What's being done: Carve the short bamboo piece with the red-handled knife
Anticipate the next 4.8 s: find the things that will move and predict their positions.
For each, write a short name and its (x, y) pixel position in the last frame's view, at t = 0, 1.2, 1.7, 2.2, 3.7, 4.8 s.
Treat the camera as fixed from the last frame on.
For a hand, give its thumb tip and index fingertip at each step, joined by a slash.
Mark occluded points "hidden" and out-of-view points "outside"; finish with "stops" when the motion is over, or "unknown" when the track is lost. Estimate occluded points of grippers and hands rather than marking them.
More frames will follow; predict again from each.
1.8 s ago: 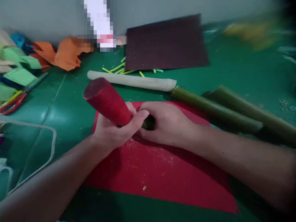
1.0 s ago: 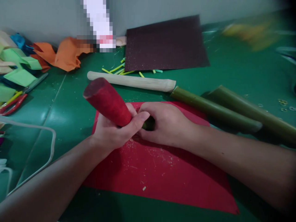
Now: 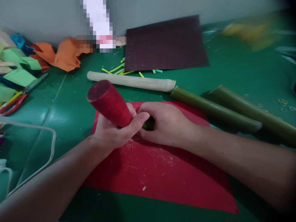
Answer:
red-handled carving knife: (116, 109) (115, 107) (116, 114) (105, 110) (103, 107) (115, 112)
left hand: (147, 115)/(136, 126) (147, 113)/(137, 123) (145, 117)/(140, 123) (139, 106)/(135, 115) (139, 107)/(135, 116) (147, 114)/(137, 125)
right hand: (140, 127)/(142, 123) (138, 128)/(141, 124) (139, 127)/(140, 123) (138, 128)/(142, 122) (139, 128)/(137, 120) (139, 128)/(140, 123)

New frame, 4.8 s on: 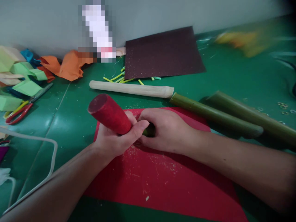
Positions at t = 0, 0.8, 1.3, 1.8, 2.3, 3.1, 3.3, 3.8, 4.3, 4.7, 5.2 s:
red-handled carving knife: (116, 120) (115, 119) (103, 117) (116, 118) (108, 115) (109, 118) (116, 122) (108, 118) (98, 117) (115, 121) (107, 116)
left hand: (146, 121)/(138, 132) (145, 122)/(137, 132) (140, 117)/(135, 127) (146, 123)/(139, 130) (138, 118)/(135, 129) (142, 119)/(135, 131) (147, 125)/(137, 135) (143, 121)/(135, 133) (135, 113)/(132, 122) (148, 125)/(138, 134) (141, 118)/(136, 129)

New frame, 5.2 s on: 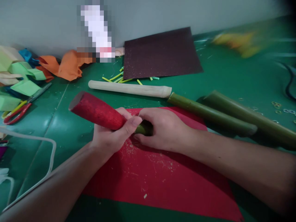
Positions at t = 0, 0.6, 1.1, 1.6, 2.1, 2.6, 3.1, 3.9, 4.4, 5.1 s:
red-handled carving knife: (105, 115) (108, 118) (90, 120) (105, 111) (99, 127) (114, 117) (97, 110) (112, 118) (99, 114) (110, 118)
left hand: (139, 118)/(134, 128) (143, 116)/(136, 121) (128, 112)/(124, 125) (137, 118)/(128, 128) (136, 124)/(134, 133) (140, 121)/(134, 129) (133, 108)/(129, 118) (143, 122)/(135, 131) (129, 109)/(126, 117) (141, 119)/(135, 125)
right hand: (137, 135)/(141, 128) (137, 134)/(140, 127) (140, 135)/(140, 128) (142, 134)/(140, 129) (139, 131)/(140, 127) (136, 131)/(140, 128) (135, 133)/(136, 128) (134, 132)/(136, 129) (133, 135)/(133, 127) (135, 133)/(140, 127)

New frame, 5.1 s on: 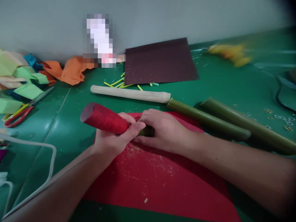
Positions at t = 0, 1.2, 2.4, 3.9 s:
left hand: (141, 124)/(136, 130) (146, 130)/(136, 136) (145, 128)/(136, 134) (142, 124)/(136, 132)

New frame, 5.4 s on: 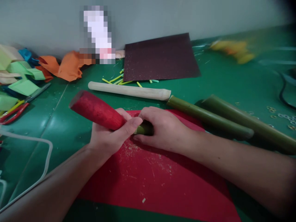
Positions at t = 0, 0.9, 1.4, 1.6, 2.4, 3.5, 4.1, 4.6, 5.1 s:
red-handled carving knife: (106, 115) (109, 115) (114, 117) (111, 117) (112, 117) (91, 107) (113, 119) (111, 117) (102, 120)
left hand: (138, 118)/(132, 127) (143, 121)/(134, 132) (144, 125)/(136, 132) (142, 121)/(135, 128) (144, 123)/(137, 130) (121, 102)/(123, 120) (146, 125)/(137, 133) (145, 124)/(135, 132) (141, 119)/(134, 124)

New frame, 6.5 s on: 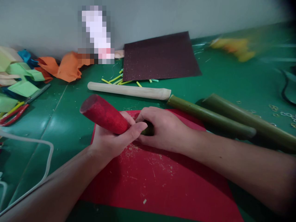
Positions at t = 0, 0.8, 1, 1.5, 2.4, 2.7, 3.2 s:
red-handled carving knife: (111, 119) (112, 120) (112, 120) (113, 120) (110, 121) (107, 124) (108, 125)

